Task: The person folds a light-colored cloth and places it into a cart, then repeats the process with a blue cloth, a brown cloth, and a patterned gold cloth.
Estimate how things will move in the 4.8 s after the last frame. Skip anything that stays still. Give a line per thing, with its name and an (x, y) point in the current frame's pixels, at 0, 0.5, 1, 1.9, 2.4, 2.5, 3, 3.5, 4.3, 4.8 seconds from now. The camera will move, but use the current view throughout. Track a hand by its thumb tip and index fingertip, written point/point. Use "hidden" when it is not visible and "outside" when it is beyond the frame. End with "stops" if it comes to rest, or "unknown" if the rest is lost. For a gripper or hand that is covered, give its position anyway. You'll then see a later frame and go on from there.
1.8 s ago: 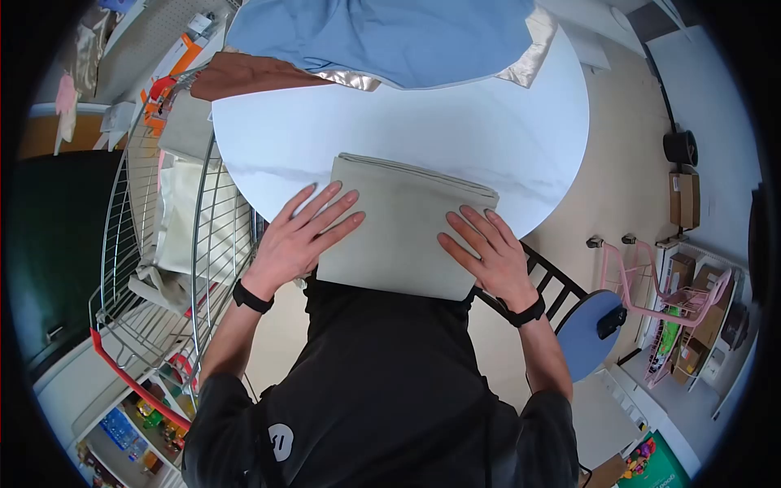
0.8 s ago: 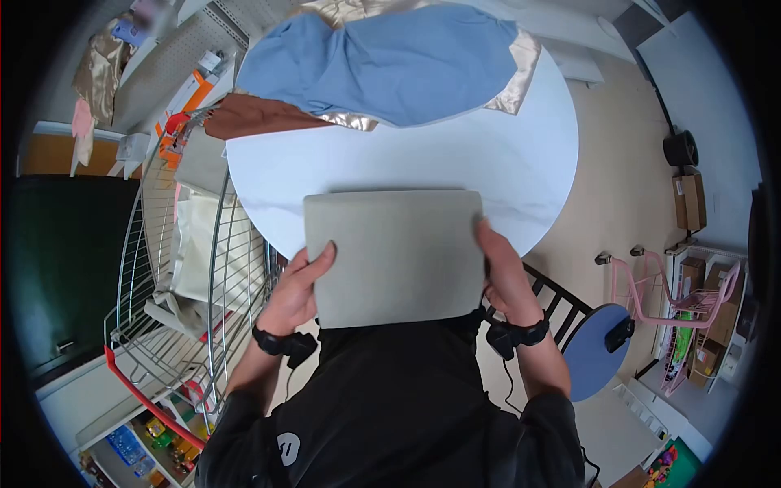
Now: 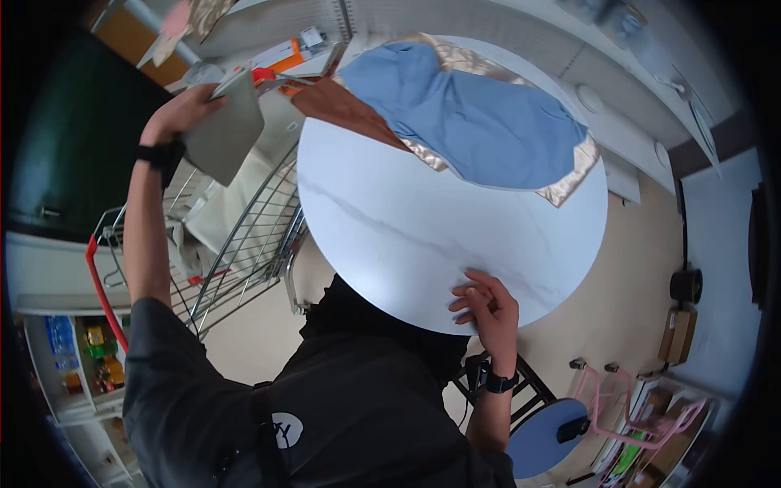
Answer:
folded light gray-green cloth: (227, 129) (260, 116) (264, 122) stops
blue cloth with gray backing: (464, 120) (464, 120) (464, 120) (464, 120) (464, 120) (468, 112) (485, 119) (443, 194) (449, 221) (445, 196)
left hand: (225, 100)/(222, 97) (239, 88)/(232, 72) (288, 161)/(287, 129) (279, 155)/(282, 144) (406, 130)/(413, 117) (432, 143)/(439, 129) (487, 149)/(490, 142) (432, 278)/(477, 273) (313, 178)/(314, 148) (187, 105)/(200, 75)
right hand: (470, 292)/(466, 273) (467, 284)/(463, 270) (469, 283)/(465, 271) (474, 286)/(470, 281) (469, 286)/(466, 279) (470, 287)/(466, 280) (474, 290)/(481, 268) (494, 289)/(506, 268) (589, 331)/(593, 321) (643, 317)/(655, 299)

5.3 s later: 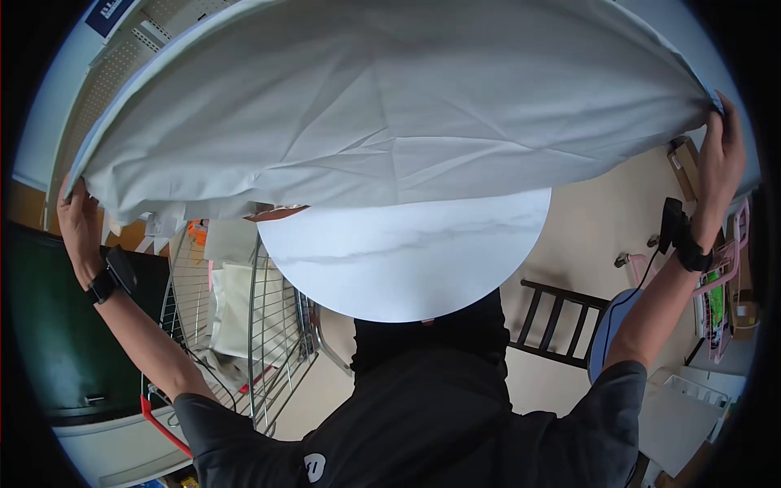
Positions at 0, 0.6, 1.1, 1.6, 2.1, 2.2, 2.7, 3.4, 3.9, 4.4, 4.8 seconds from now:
blue cloth with gray backing: (390, 116) (361, 114) (387, 156) (394, 146) (397, 167) (398, 170) (394, 187) (379, 191) (383, 189) (386, 188) (394, 188)
left hand: (79, 180)/(86, 169) (47, 238)/(33, 226) (97, 126)/(109, 127) (165, 91)/(170, 96) (281, 76)/(277, 73) (303, 97)/(300, 86) (345, 160)/(327, 123) (370, 181)/(334, 126) (374, 192)/(338, 129) (378, 187)/(367, 142) (371, 181)/(357, 140)

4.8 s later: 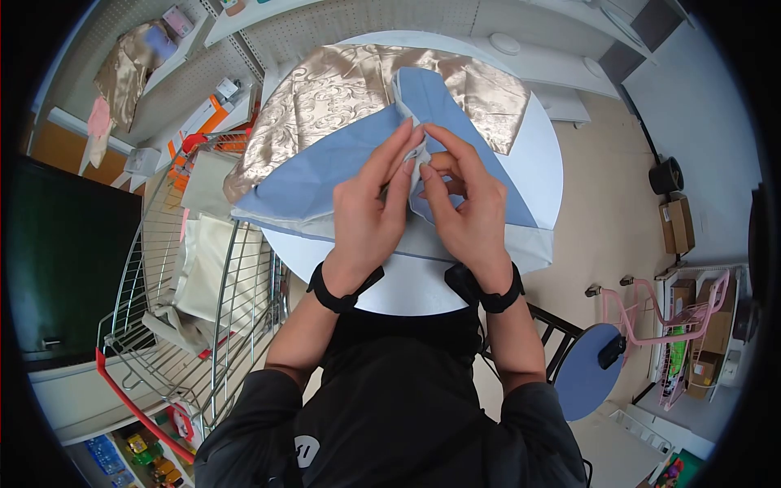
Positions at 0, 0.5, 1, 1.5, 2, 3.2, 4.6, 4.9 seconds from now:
blue cloth with gray backing: (411, 174) (401, 178) (410, 168) (407, 171) (410, 176) (473, 162) (429, 85) (456, 114)
left hand: (406, 166)/(405, 117) (423, 191)/(405, 122) (424, 170)/(411, 163) (416, 163)/(402, 157) (427, 156)/(410, 150) (357, 185)/(356, 157) (106, 70)/(119, 44) (46, 141)/(65, 120)
right hand: (426, 172)/(430, 128) (431, 159)/(429, 130) (434, 132)/(428, 114) (427, 132)/(417, 112) (440, 124)/(433, 113) outside unknown

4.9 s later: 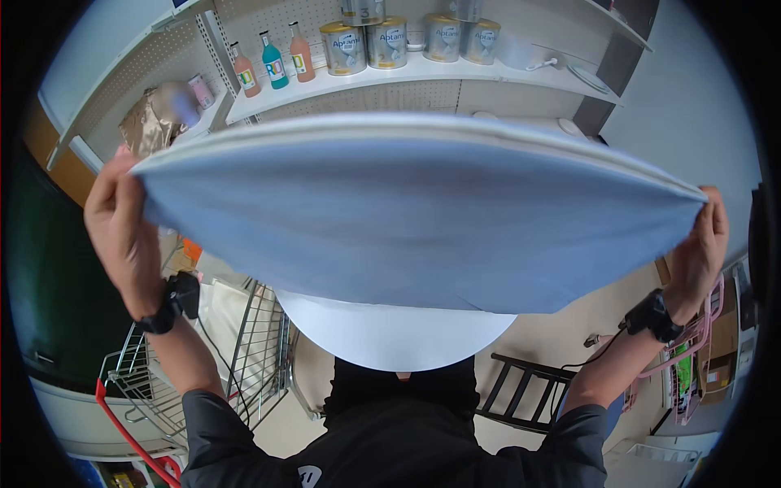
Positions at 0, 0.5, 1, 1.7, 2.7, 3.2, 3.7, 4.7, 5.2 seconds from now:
blue cloth with gray backing: (415, 213) (413, 371) (400, 263) (405, 229) (403, 273) stops
left hand: (124, 175)/(139, 164) (117, 381)/(107, 322) (311, 154)/(304, 165) (311, 138)/(309, 144) (297, 300)/(298, 292) (300, 302)/(302, 292) (300, 306)/(302, 295) (333, 307)/(322, 267) (299, 252)/(316, 221)
right hand: (705, 204)/(694, 192) (685, 374)/(689, 330) (513, 182)/(510, 188) (519, 164)/(514, 165) (511, 309)/(507, 300) (510, 308)/(504, 298) (510, 310)/(505, 301) (447, 330)/(448, 291) (467, 332)/(471, 293)

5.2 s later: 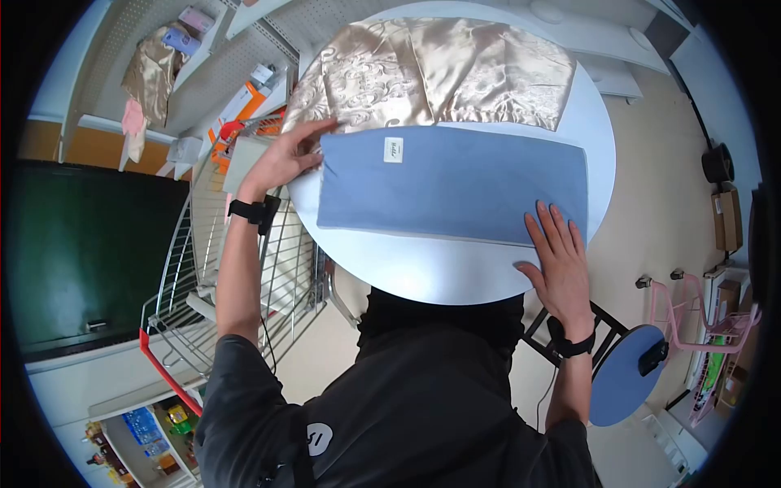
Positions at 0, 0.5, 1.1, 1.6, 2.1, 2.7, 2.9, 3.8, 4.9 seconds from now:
blue cloth with gray backing: (453, 185) (464, 187) (466, 185) (466, 185) (466, 185) (463, 185) (464, 183) (455, 89) (455, 218)
left hand: (316, 159)/(334, 120) (346, 153)/(359, 132) (319, 129)/(321, 124) (381, 220)/(380, 147) (345, 202)/(320, 167) (328, 158)/(330, 174) (341, 143)/(332, 169) (237, 99)/(246, 90) (548, 310)/(571, 264)
right hand: (519, 265)/(531, 216) (534, 267)/(546, 217) (535, 266)/(546, 218) (551, 233)/(564, 189) (595, 211)/(611, 176) (582, 157)/(587, 124) (580, 163)/(579, 143) (671, 154)/(672, 142) (581, 198)/(590, 177)

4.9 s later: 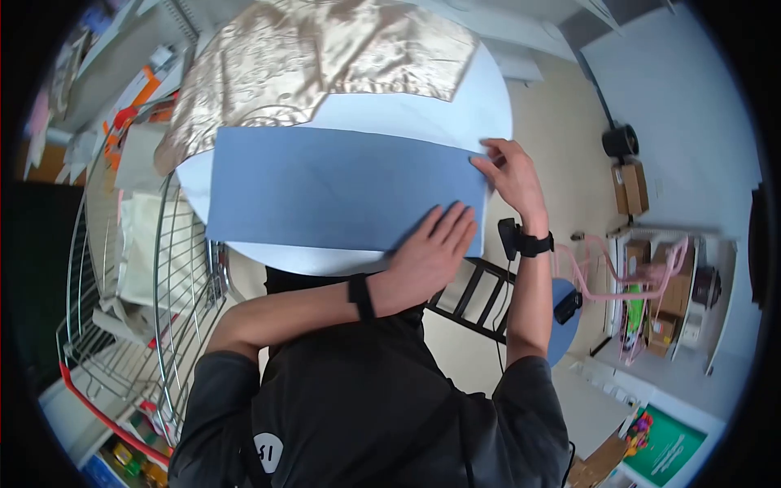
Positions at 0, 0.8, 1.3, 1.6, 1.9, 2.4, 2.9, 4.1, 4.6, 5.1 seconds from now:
blue cloth with gray backing: (347, 190) (372, 205) (342, 201) (333, 194) (330, 193) (332, 197) (336, 192) (299, 218) (373, 74) (363, 197)
left hand: (453, 270)/(472, 223) (477, 293)/(509, 255) (306, 229)/(315, 204) (246, 202)/(255, 190) (239, 200)/(237, 197) (257, 193)/(241, 194) (260, 194)/(252, 194) (259, 195)/(279, 166) (265, 57)/(292, 32) (328, 274)/(330, 250)
right hand: (477, 162)/(486, 143) (543, 192)/(534, 180) (391, 123)/(393, 115) (302, 119)/(316, 117) (292, 123)/(307, 116) (296, 139)/(306, 115) (321, 130)/(321, 118) (349, 254)/(327, 196) (462, 105)/(462, 79) (398, 269)/(392, 250)

